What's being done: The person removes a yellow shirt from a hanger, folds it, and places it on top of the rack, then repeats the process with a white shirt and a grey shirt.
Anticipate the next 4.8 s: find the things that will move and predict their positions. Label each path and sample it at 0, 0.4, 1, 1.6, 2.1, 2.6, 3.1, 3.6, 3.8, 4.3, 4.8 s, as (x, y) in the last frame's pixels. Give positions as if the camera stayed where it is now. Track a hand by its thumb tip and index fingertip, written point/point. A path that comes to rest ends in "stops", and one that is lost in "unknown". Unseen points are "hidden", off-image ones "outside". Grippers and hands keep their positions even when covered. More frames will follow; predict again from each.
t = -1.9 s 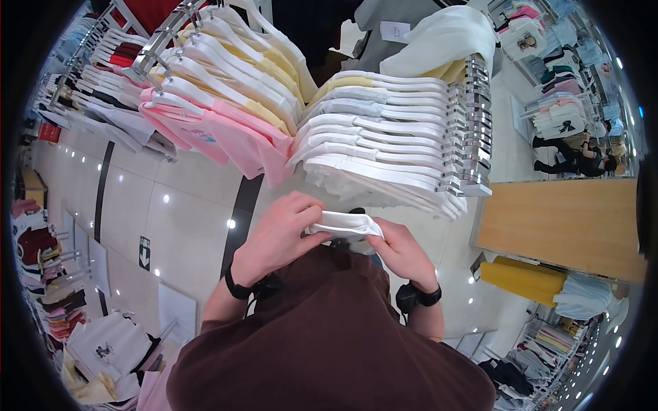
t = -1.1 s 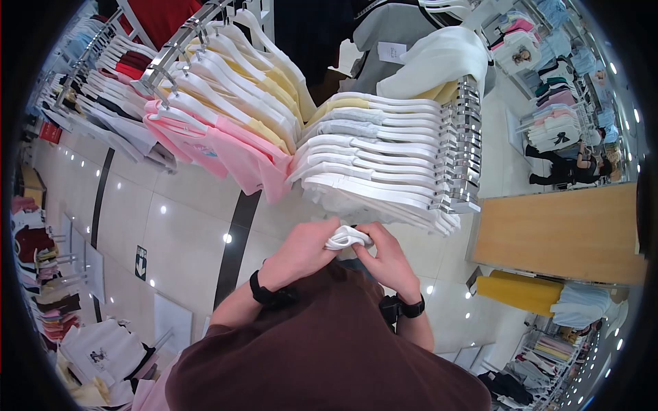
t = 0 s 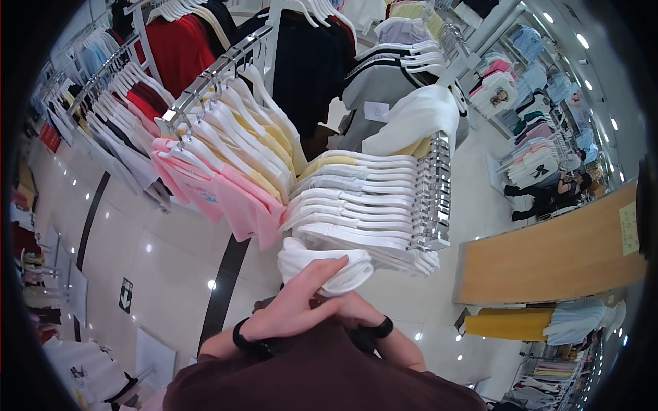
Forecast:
white T-shirt: (334, 267) (433, 193) (438, 71) (440, 126) (448, 81) (416, 134) (411, 134) (415, 132) (416, 132) (422, 132) (415, 125)
left hand: (336, 296)/(345, 260) (238, 241)/(227, 209) (288, 261)/(287, 238) (359, 232)/(359, 206) (452, 125)/(455, 96) (446, 134)/(461, 117) (444, 142)/(457, 114) (443, 138)/(455, 111) (446, 144)/(454, 113) (445, 142)/(452, 132) (435, 145)/(449, 140)
right hand: (309, 294)/(306, 280) (510, 229)/(461, 179) (549, 95)/(535, 82) (510, 155)/(505, 148) (522, 116)/(510, 103) (487, 173)/(479, 164) (479, 175)/(468, 167) (481, 170)/(471, 162) (478, 172)/(468, 164) (480, 176)/(471, 169) (464, 212)/(452, 204)

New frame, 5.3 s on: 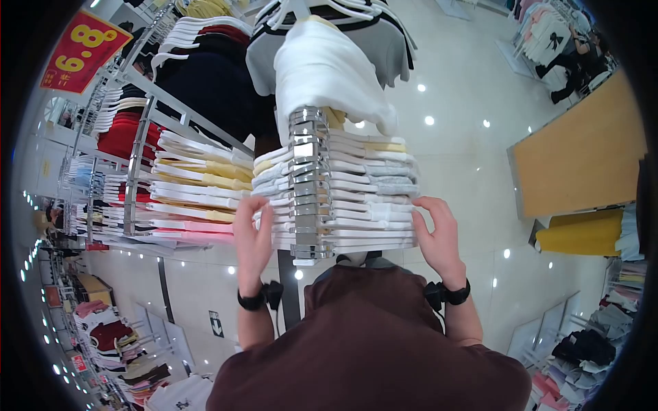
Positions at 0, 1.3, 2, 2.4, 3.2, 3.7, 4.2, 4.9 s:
white T-shirt: (382, 218) (385, 216) (362, 258) (334, 265) (312, 285) (313, 279) (303, 274) (298, 295)
left hand: (268, 210)/(267, 204) (281, 235)/(284, 232) (278, 237)/(281, 240) (287, 257)/(289, 260) (279, 291)/(287, 286) (313, 303)/(312, 286) (303, 310)/(306, 279) (291, 300)/(287, 289)
right hand: (415, 215)/(417, 203) (427, 216)/(413, 220) (389, 258)/(383, 251) (380, 262)/(381, 263) (353, 283)/(350, 284) (318, 292)/(315, 287) (306, 298)/(305, 287) (307, 303)/(304, 289)

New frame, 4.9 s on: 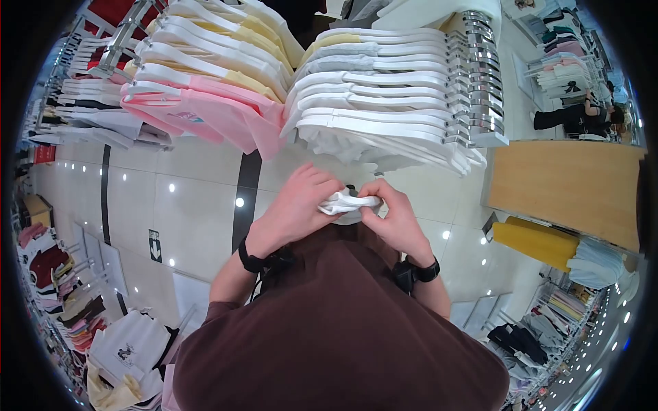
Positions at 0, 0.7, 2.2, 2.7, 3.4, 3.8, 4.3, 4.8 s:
white T-shirt: (347, 203) (331, 195) outside outside stops
bunch of white plastic hangers: (396, 132) (396, 132) (396, 132) (396, 132) (396, 140) (392, 149) (386, 139) (403, 147)
left hand: (336, 209)/(336, 193) (325, 206)/(315, 193) (187, 155)/(180, 136) (245, 163)/(240, 145) (315, 113)/(318, 111) (308, 113)/(312, 94) (309, 105)/(310, 101) (337, 101)/(332, 103)
right hand: (362, 215)/(357, 197) (352, 202)/(352, 184) unknown

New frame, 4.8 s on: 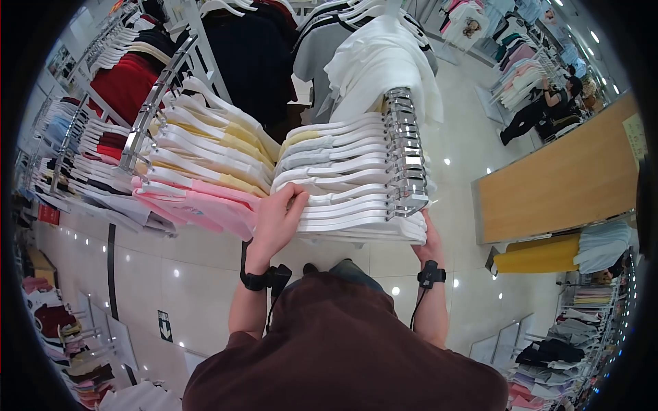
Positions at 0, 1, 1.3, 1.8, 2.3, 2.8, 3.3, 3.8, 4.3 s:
white T-shirt: (339, 195) (329, 283) (333, 285) (371, 270) (416, 298) (420, 313) (416, 330) (404, 307) (405, 309)
bunch of white plastic hangers: (365, 219) (362, 203) stops
left hand: (304, 195)/(301, 196) (285, 286)/(292, 289) (298, 306)/(304, 299) (362, 285)/(364, 274) (399, 331)/(411, 306) (425, 333)/(413, 284) (412, 343)/(415, 327) (404, 321)/(400, 299) (404, 332)/(404, 313)
right hand: (426, 212)/(411, 205) (378, 302)/(381, 302) (381, 318)/(377, 305) (379, 280)/(365, 282) (425, 299)/(410, 295) (422, 334)/(417, 324) (436, 343)/(435, 333) (434, 324)/(440, 303) (411, 332)/(409, 304)

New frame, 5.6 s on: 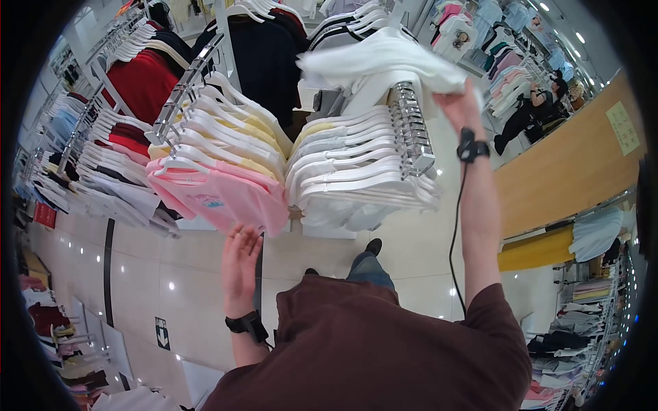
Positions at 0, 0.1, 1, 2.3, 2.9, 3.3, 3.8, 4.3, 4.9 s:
white T-shirt: hidden hidden (349, 172) (342, 182) (348, 227) (344, 260) (349, 245) (347, 238) (343, 239)
bunch of white plastic hangers: (370, 185) (370, 185) (371, 199) (374, 196) (368, 179) stops
left hand: (233, 236)/(238, 223) (253, 233)/(258, 223) (309, 176)/(306, 169) (337, 188)/(337, 190) (300, 209)/(301, 214) (302, 281)/(295, 275) (334, 249)/(335, 245) (356, 261)/(356, 251) (324, 242)/(330, 230)
right hand: (467, 78)/(448, 75) (454, 105)/(436, 109) (424, 186)/(415, 191) (399, 215)/(389, 215) (382, 234)/(378, 227) (392, 290)/(385, 288) (370, 254)/(361, 260) (364, 252)/(351, 250) (352, 252)/(348, 249)

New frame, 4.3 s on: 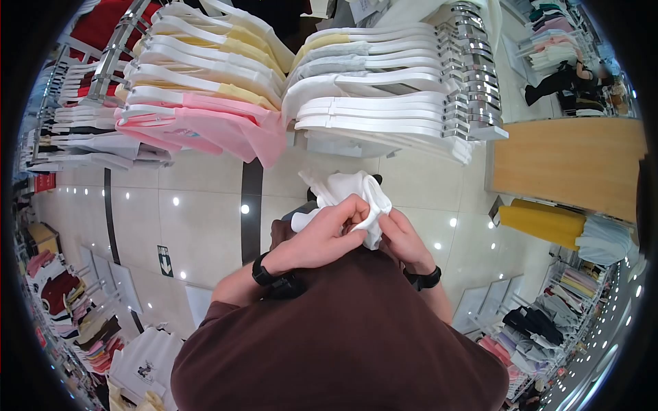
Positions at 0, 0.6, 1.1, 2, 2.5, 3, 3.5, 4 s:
white T-shirt: (355, 200) (350, 202) (343, 208) (349, 193) (356, 224) (347, 224) (355, 212) (387, 48)
left hand: (362, 235)/(365, 220) (324, 203)/(333, 188) (318, 220)/(318, 204) (344, 196)/(344, 182) (343, 251)/(361, 245) (356, 264)/(362, 261) (331, 202)/(338, 194) (236, 155)/(243, 143)
right hand: (374, 218)/(358, 209) (359, 220)/(355, 212) (365, 216)/(366, 206) (364, 199)/(362, 183) (393, 222)/(386, 212) (365, 219)/(348, 218) (355, 237)/(347, 223) (486, 122)/(495, 18)

